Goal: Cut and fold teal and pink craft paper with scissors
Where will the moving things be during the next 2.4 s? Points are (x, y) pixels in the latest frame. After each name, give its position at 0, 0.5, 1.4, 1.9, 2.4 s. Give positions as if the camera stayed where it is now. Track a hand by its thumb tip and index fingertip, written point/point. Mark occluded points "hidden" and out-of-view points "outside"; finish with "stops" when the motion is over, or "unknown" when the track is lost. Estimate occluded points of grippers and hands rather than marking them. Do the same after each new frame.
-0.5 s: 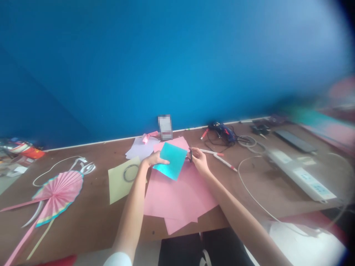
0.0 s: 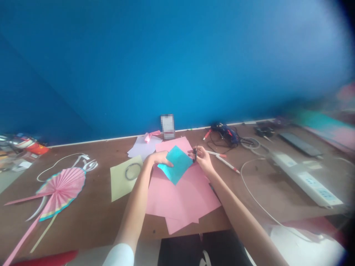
teal paper sheet: (176, 164) (176, 165) (184, 152) (171, 143) (166, 142)
left hand: (172, 168)/(172, 164) (172, 168)/(172, 166) (182, 156)/(180, 152) (168, 148)/(165, 147) (164, 146)/(162, 145)
right hand: (192, 154)/(194, 149) (189, 159)/(190, 152) (194, 153)/(196, 149) (191, 155)/(191, 151) (189, 159)/(187, 155)

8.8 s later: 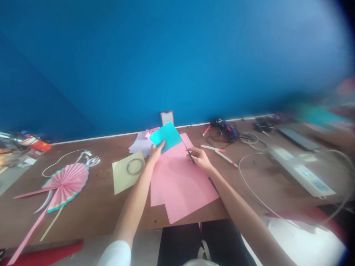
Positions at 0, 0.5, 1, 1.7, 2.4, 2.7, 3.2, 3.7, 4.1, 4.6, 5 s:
teal paper sheet: (166, 137) (166, 137) (167, 138) (168, 138) (168, 139) (169, 139) (170, 139) stops

